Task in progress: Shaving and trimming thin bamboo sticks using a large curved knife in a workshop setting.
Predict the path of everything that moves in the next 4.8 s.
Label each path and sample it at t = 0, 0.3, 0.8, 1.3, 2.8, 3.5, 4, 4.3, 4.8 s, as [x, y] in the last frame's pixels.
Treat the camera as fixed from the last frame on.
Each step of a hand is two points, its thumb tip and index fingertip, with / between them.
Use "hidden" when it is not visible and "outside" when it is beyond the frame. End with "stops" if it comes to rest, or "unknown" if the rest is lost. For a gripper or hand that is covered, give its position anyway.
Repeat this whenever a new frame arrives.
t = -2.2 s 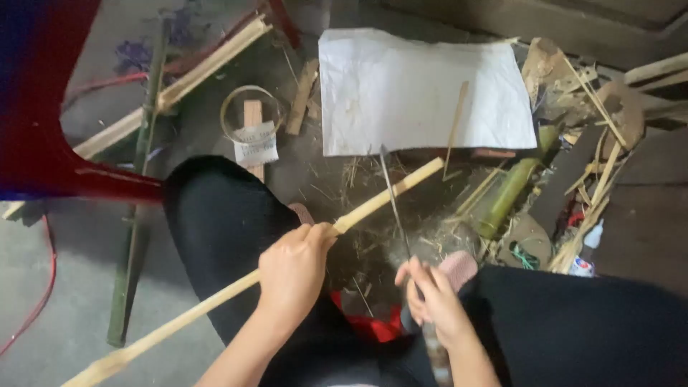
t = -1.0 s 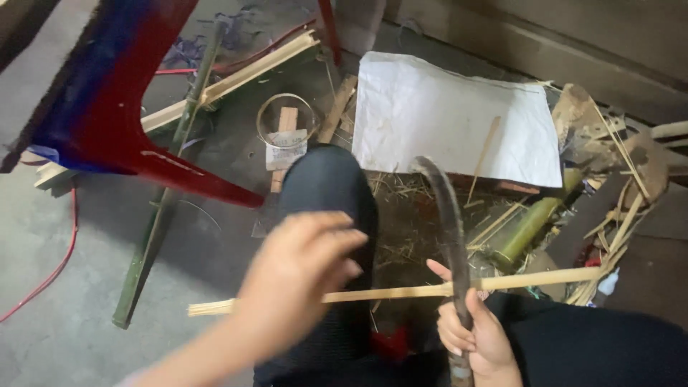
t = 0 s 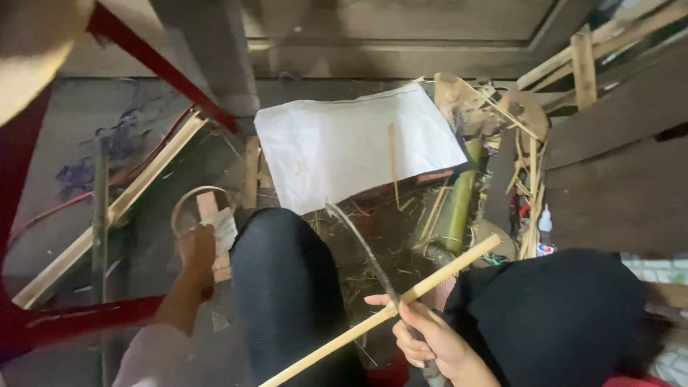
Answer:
long pale bamboo strip: [360, 329] [370, 333] [383, 321] [386, 313] outside [328, 330] [322, 312] [306, 307] [290, 329]
large curved knife: [391, 292] [396, 301] hidden hidden [387, 326] [393, 316] [357, 316] [345, 325] [350, 320]
bamboo ring: [203, 214] [234, 140] [472, 112] [495, 111] [459, 84] stops
left hand: [208, 228]/[209, 236] [211, 167]/[210, 157] [411, 124]/[412, 123] [459, 122]/[438, 128] outside/[346, 361] [341, 316]/[350, 304] [328, 312]/[333, 301] [306, 306]/[308, 297] [301, 320]/[302, 302]
right hand: [405, 299]/[370, 298] [407, 306]/[373, 305] [383, 313]/[363, 315] [372, 328]/[356, 316] [393, 325]/[388, 352] [395, 357]/[393, 337] [365, 357]/[374, 318] [361, 361]/[372, 334] [370, 356]/[378, 331]

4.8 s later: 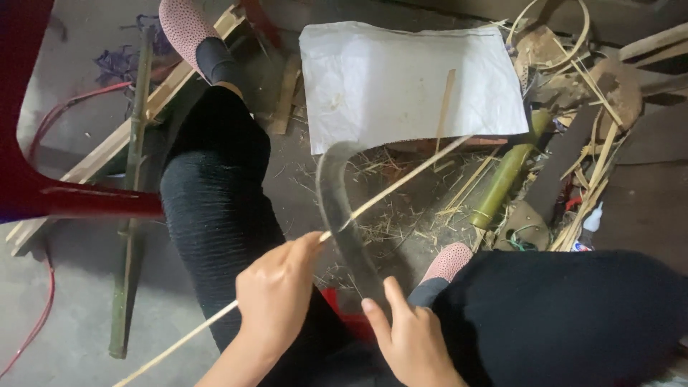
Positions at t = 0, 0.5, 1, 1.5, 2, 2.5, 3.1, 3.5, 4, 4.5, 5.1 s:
long pale bamboo strip: [296, 258] [292, 262] [293, 261] [298, 257] [238, 246] [250, 244] [453, 42] outside outside outside [75, 197]
large curved knife: [360, 267] [356, 271] [366, 270] [375, 258] [361, 271] [365, 272] [436, 215] [461, 155] [453, 150] [511, 156] [507, 155]
left hand: [310, 253]/[314, 236] [303, 254]/[308, 239] [309, 251]/[309, 241] [297, 261]/[294, 261] [300, 229]/[296, 237] [347, 291]/[333, 263] [451, 90]/[454, 95] outside outside outside outside
right hand: [373, 306]/[387, 284] [367, 316]/[386, 293] [375, 308]/[389, 291] [378, 284]/[388, 285] [361, 295]/[376, 267] [373, 298]/[376, 279] [421, 200]/[427, 210] [459, 146]/[445, 156] [449, 158]/[443, 161] [495, 151]/[464, 160] [478, 164]/[470, 176]

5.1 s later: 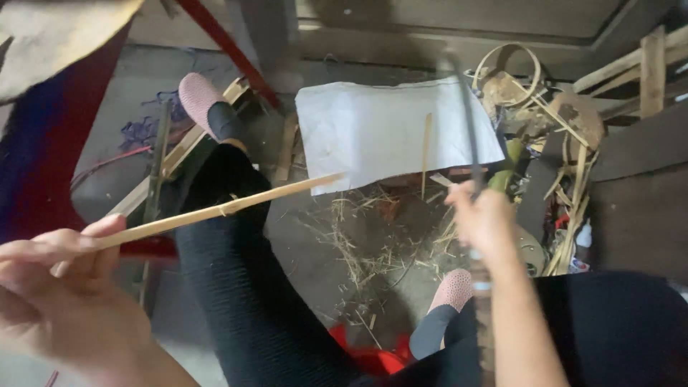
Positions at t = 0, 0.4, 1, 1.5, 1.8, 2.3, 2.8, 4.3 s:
long pale bamboo strip: [113, 239] [159, 231] [194, 145] [88, 202] [136, 224] [207, 269] [280, 294] hidden
large curved knife: [477, 183] [432, 211] [363, 271] [391, 264] [435, 245] [466, 227] [486, 225] [482, 240]
left hand: outside/[45, 250] [83, 253]/[109, 238] [173, 124]/[204, 125] outside/[74, 192] outside/[56, 223] [123, 278]/[148, 248] [319, 317]/[312, 280] unknown
right hand: [454, 192]/[448, 203] [434, 244]/[423, 213] [374, 299]/[374, 263] [391, 277]/[399, 264] [425, 252]/[408, 234] [441, 247]/[443, 246] [460, 235]/[465, 250] [476, 254]/[467, 226]

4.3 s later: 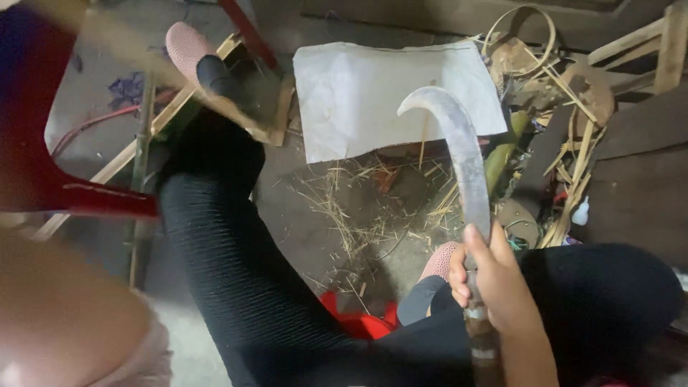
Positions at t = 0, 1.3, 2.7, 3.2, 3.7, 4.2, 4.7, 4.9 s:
long pale bamboo strip: hidden [383, 146] [162, 164] [331, 214] [323, 214] [306, 229] [316, 227] [316, 229]
large curved knife: [476, 215] [460, 199] [480, 211] [447, 204] [334, 240] [317, 249] [329, 247] [331, 249]
right hand: [470, 229]/[462, 201] [448, 266]/[458, 213] [489, 226]/[446, 208] [473, 199]/[410, 199] [350, 270]/[359, 235] [326, 268]/[330, 258] [332, 269]/[343, 249] [329, 275]/[343, 253]

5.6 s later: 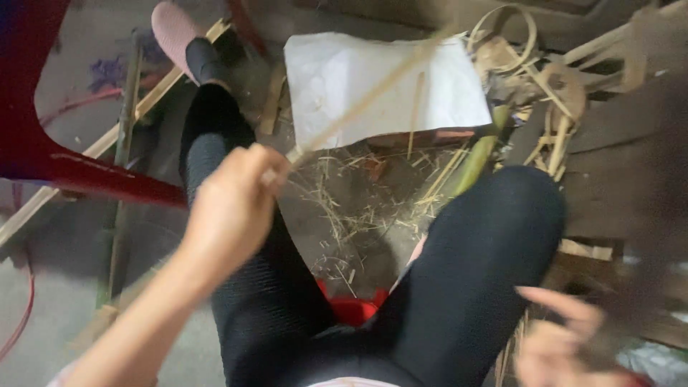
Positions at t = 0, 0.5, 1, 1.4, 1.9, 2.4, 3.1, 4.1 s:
long pale bamboo strip: [274, 172] [264, 33] [260, 25] [266, 65] outside outside outside outside
large curved knife: [634, 301] [589, 312] [498, 237] [538, 243] [471, 123] [435, 120] [440, 105] [446, 166]
left hand: [273, 184]/[277, 168] [309, 21]/outside [314, 25]/[322, 9] [351, 66]/[354, 66] [394, 47]/[393, 51] [429, 31]/[433, 34] outside outside
right hand: [568, 332]/[531, 292] [582, 313]/[567, 320] [488, 246]/[488, 247] [528, 249]/[515, 262] [459, 142]/[460, 138] [415, 98]/[418, 89] [421, 91]/[426, 97] [451, 176]/[450, 175]

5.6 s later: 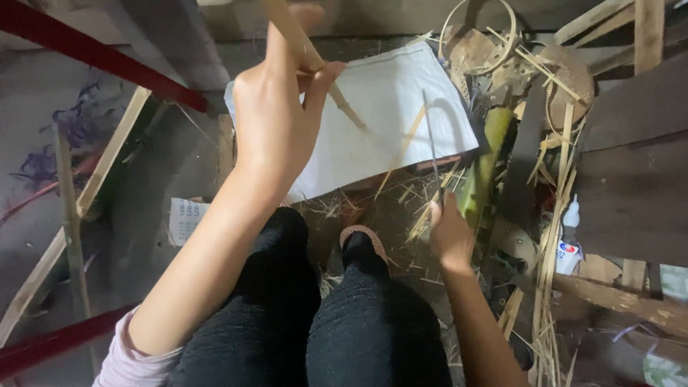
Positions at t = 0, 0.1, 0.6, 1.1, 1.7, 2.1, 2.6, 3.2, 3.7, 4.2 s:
long pale bamboo strip: [306, 54] [305, 52] [295, 40] [309, 48] [348, 40] [326, 22] outside [324, 5] outside outside
large curved knife: [440, 193] [437, 187] [428, 197] [428, 197] [428, 197] [428, 197] [426, 194] [440, 202] [412, 184] [399, 171]
small reddish brick fragment: [356, 215] [356, 215] [356, 215] [373, 204] [556, 348] [559, 339] [559, 339] [559, 339] hidden hidden
left hand: [336, 64]/[315, 14] [332, 63]/[315, 29] [326, 52]/[312, 35] [332, 50]/[318, 39] [364, 33]/[350, 18] outside outside outside outside outside
right hand: [434, 205]/[445, 192] [431, 199]/[444, 183] [362, 209]/[375, 218] [374, 212]/[379, 209] [558, 341]/[548, 338] [465, 256]/[470, 261] [429, 224]/[443, 213] [448, 232]/[441, 234] [430, 224]/[425, 221] [422, 219]/[415, 228]

